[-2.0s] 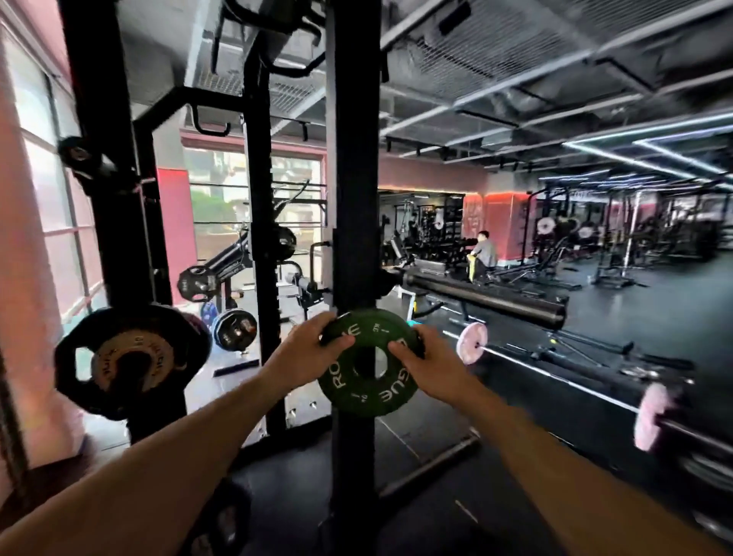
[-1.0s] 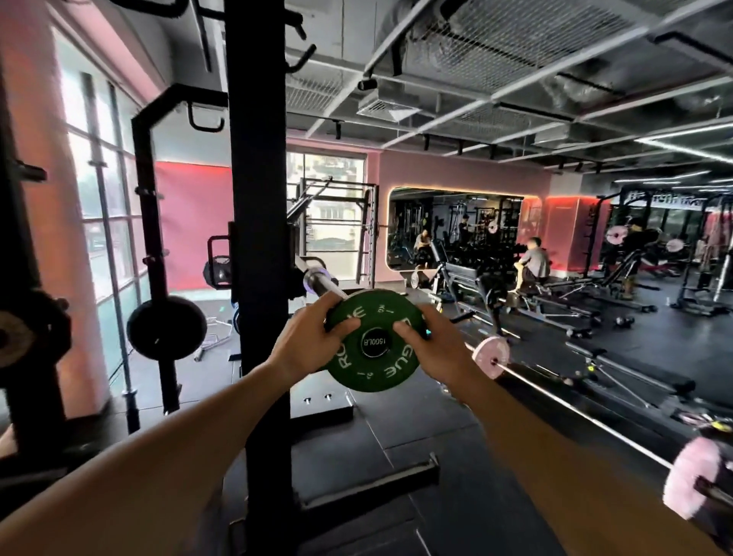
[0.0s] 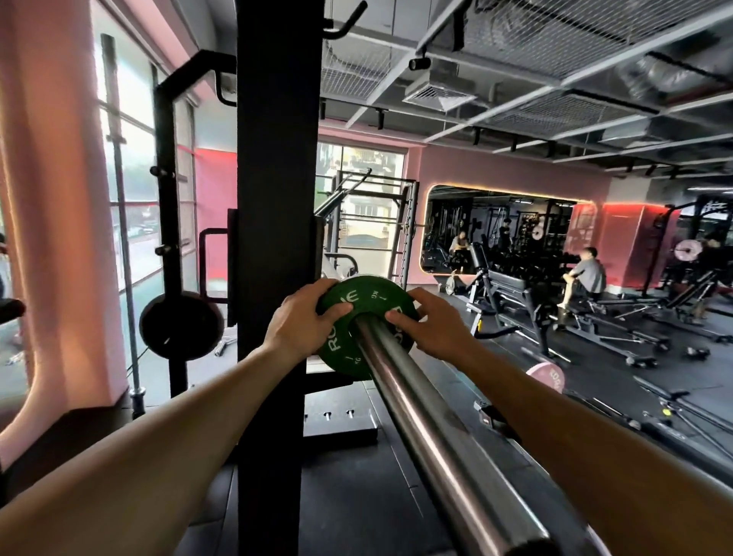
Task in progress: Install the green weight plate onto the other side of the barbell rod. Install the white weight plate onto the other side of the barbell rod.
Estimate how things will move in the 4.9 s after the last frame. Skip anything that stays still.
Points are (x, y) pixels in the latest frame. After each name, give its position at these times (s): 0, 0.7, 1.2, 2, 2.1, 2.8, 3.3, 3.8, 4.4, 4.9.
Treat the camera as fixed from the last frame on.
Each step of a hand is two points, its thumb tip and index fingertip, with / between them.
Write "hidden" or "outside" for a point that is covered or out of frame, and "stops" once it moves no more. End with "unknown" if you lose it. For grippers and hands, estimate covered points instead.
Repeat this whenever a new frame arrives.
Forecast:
green weight plate: (364, 327) (353, 308) (347, 295) stops
white weight plate: outside outside outside outside outside outside outside outside outside (454, 543)
left hand: (348, 301)/(342, 283) (333, 297)/(328, 274) (155, 407)/(156, 398) outside outside outside outside outside outside outside/(399, 541)
right hand: (386, 310)/(395, 303) (385, 293)/(394, 293) (268, 413)/(287, 414) outside outside outside outside outside outside outside/(545, 547)

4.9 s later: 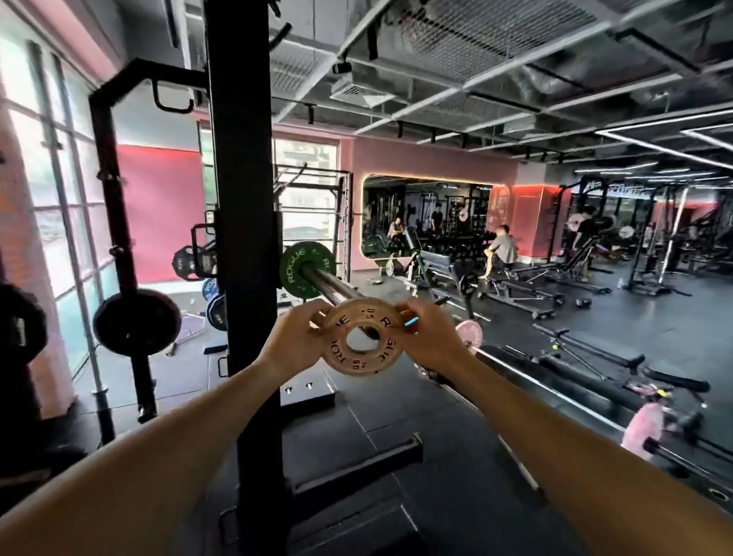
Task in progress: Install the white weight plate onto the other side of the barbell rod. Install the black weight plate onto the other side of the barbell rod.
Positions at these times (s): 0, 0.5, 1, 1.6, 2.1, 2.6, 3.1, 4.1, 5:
white weight plate: (362, 337) (376, 324) (348, 302) (313, 273) (311, 269) (305, 267) stops
black 5 kg weight plate: (16, 328) (16, 328) (16, 328) (16, 328) (16, 328) (16, 328) (16, 328) outside outside
left hand: (341, 330)/(338, 321) (358, 320)/(352, 312) (336, 296)/(332, 289) (303, 270)/(287, 246) (301, 263)/(292, 250) (261, 270)/(255, 269) (23, 312)/(16, 316) outside outside
right hand: (381, 330)/(386, 318) (397, 315)/(399, 301) (368, 296)/(370, 287) (326, 268)/(331, 247) (334, 260)/(334, 247) (315, 258)/(308, 254) (115, 315)/(121, 308) outside outside

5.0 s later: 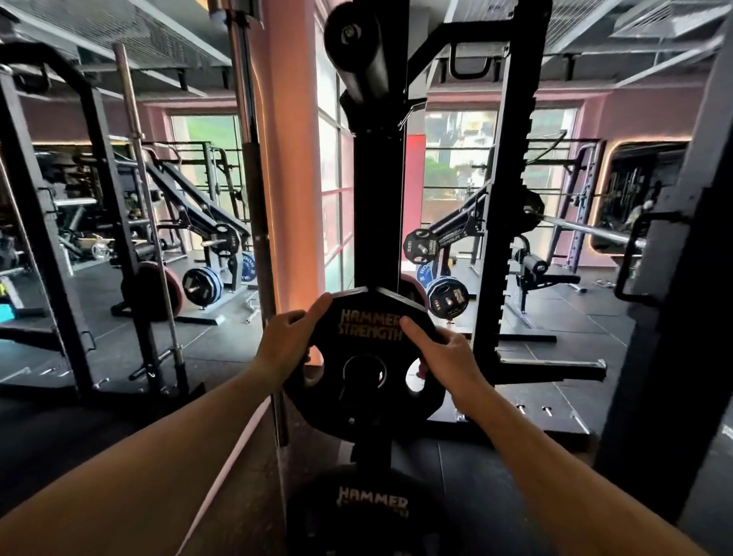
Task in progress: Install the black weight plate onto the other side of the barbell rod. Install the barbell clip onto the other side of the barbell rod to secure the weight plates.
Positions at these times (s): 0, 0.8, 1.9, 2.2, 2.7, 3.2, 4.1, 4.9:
black 5 kg weight plate: (364, 367) outside outside outside outside outside outside outside

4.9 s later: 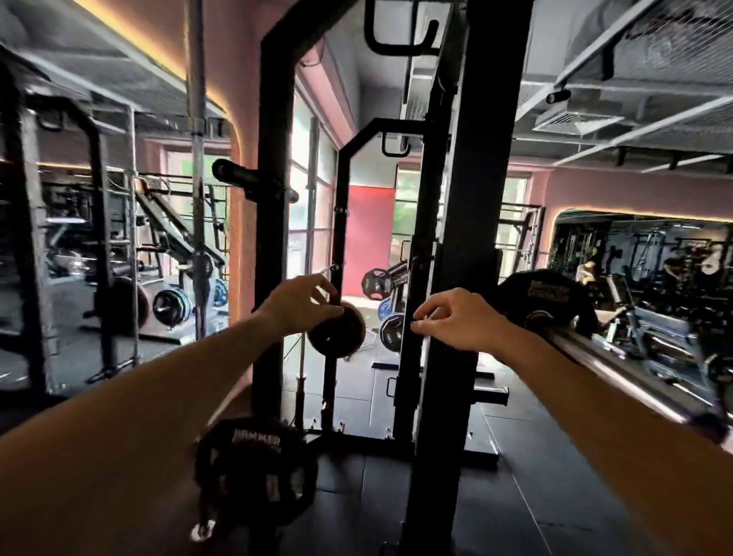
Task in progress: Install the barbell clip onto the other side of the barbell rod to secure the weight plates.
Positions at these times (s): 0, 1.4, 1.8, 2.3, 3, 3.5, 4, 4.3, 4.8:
black barbell clip: (266, 189) (266, 189) (255, 189) (218, 178) (442, 251) (697, 371) (712, 435) (694, 427) (633, 385)
left hand: (335, 312)/(327, 298) (253, 210)/(246, 175) (243, 206)/(243, 174) (211, 207)/(202, 157) (418, 299)/(429, 228) (642, 430)/(642, 338) (677, 439)/(669, 409) (677, 428)/(667, 398) (612, 384)/(617, 348)
right hand: (402, 327)/(405, 322) (262, 211)/(281, 179) (252, 203)/(268, 176) (213, 200)/(235, 167) (451, 283)/(469, 234) (727, 422)/(718, 351) outside/(729, 408) outside/(713, 402) (679, 363)/(649, 374)

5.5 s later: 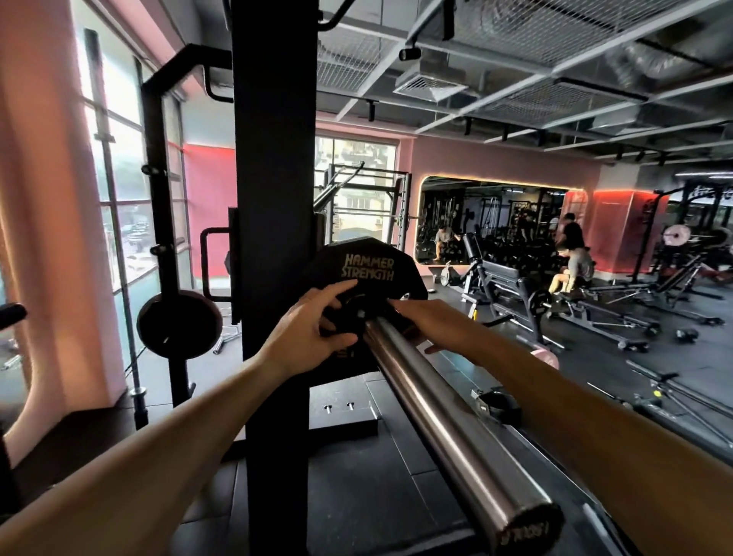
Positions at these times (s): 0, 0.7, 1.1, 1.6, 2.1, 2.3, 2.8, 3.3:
left hand: (354, 338)/(358, 284) (361, 351)/(347, 305) (361, 339)/(358, 301) (354, 322)/(347, 300) (355, 322)/(363, 285) (355, 322)/(365, 288) (348, 322)/(354, 290) (270, 302)/(283, 274)
right hand: (391, 298)/(387, 317) (387, 289)/(386, 285) (373, 268)/(370, 280) (344, 281)/(369, 291) (374, 278)/(383, 302) (378, 280)/(386, 304) (385, 289)/(384, 304) (372, 249)/(372, 284)

